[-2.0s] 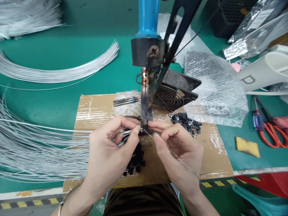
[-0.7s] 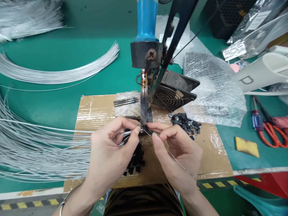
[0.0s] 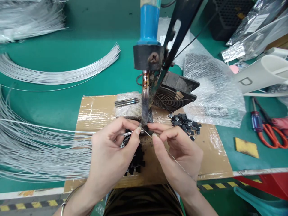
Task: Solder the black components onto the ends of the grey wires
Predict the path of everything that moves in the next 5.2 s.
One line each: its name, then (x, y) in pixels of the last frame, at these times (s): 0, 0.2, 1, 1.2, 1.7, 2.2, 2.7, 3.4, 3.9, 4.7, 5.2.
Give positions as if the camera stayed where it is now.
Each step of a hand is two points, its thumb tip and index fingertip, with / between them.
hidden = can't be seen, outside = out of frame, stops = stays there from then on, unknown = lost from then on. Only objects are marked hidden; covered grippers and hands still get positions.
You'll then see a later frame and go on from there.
thin silver solder wire: (173, 158) (173, 158) (171, 158) (171, 158) (171, 159) (171, 159) (170, 158) (168, 159) stops
right hand: (154, 137)/(158, 145) (154, 138)/(158, 145) (153, 138)/(156, 145) (153, 138)/(156, 145) (153, 138)/(155, 145) (153, 138)/(155, 144) stops

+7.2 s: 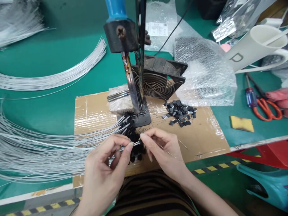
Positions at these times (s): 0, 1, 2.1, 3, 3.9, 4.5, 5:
thin silver solder wire: (169, 152) hidden hidden (161, 154) (163, 158) (163, 135) (158, 146)
pair of grey wires: hidden hidden (42, 62) (73, 152) (59, 136) (62, 145) (59, 145)
left hand: (129, 146)/(130, 149) (86, 95)/(84, 96) (40, 72)/(43, 80) (107, 150)/(103, 162) (137, 148)/(133, 158) (133, 140)/(132, 149) (132, 140)/(132, 150)
right hand: (142, 135)/(143, 145) (228, 110)/(211, 118) (219, 110)/(202, 121) (138, 151)/(146, 160) (142, 149)/(146, 158) (171, 126)/(150, 135) (139, 142)/(134, 142)

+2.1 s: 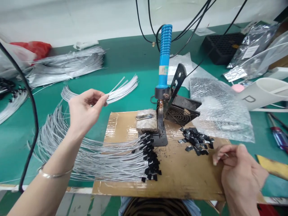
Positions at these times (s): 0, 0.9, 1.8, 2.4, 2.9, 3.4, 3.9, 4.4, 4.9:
thin silver solder wire: hidden (180, 175) (181, 179) (182, 156) (178, 165) (178, 164) stops
pair of grey wires: (110, 92) (111, 153) (108, 138) (108, 146) (109, 145) (109, 145) stops
left hand: (108, 98)/(106, 101) (132, 159)/(127, 169) (158, 163)/(153, 173) (154, 155)/(152, 163) (154, 155)/(153, 164) (155, 157)/(153, 167) (155, 158)/(154, 167) (154, 157)/(154, 166) (152, 157)/(153, 163)
right hand: (238, 144)/(222, 152) (159, 166)/(165, 178) (161, 165)/(165, 176) (189, 149)/(169, 153) (161, 157)/(157, 156) (161, 159)/(158, 160) (161, 158)/(159, 161) (163, 156)/(160, 164) (163, 154)/(160, 160)

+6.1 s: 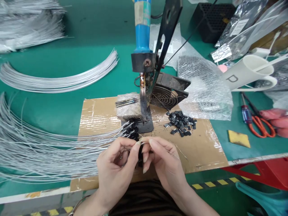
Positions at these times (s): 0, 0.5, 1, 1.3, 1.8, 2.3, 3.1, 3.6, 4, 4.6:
thin silver solder wire: (164, 148) (163, 150) (164, 150) (168, 148) (167, 149) (164, 152) (196, 163) (196, 152) (175, 151) (181, 164)
pair of grey wires: (70, 147) (71, 148) (71, 149) (71, 149) (72, 149) (73, 149) (73, 148) (72, 149) (76, 148) (76, 147)
small black component: hidden hidden hidden hidden hidden hidden (176, 135) (169, 138) (146, 145) (146, 142)
right hand: (150, 142)/(144, 144) (145, 146)/(142, 146) (146, 147)/(144, 148) (148, 147)/(147, 152) (149, 146)/(145, 149) (148, 146)/(144, 147) (177, 136)/(175, 134) (170, 139)/(169, 137) (149, 143)/(146, 141) (162, 140)/(148, 137)

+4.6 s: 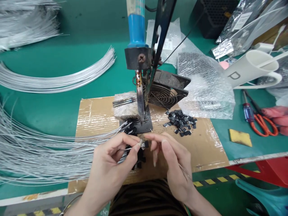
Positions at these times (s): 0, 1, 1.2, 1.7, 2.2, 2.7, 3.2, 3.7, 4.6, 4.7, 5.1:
thin silver solder wire: (181, 167) (170, 151) (170, 149) (171, 148) (172, 148) (171, 149) (170, 150) stops
pair of grey wires: (70, 150) (72, 132) (72, 131) (72, 130) (71, 130) (71, 130) (69, 130) (69, 130) (68, 131) stops
small black component: (144, 143) (142, 128) stops
left hand: (140, 144)/(141, 151) (138, 129)/(139, 133) (137, 127)/(138, 131) stops
right hand: (161, 142)/(146, 138) (152, 138)/(158, 145) (152, 134)/(158, 142) (153, 133)/(158, 142) (153, 134)/(158, 142) (152, 134)/(157, 142) (152, 134)/(156, 143) (152, 134)/(155, 142) stops

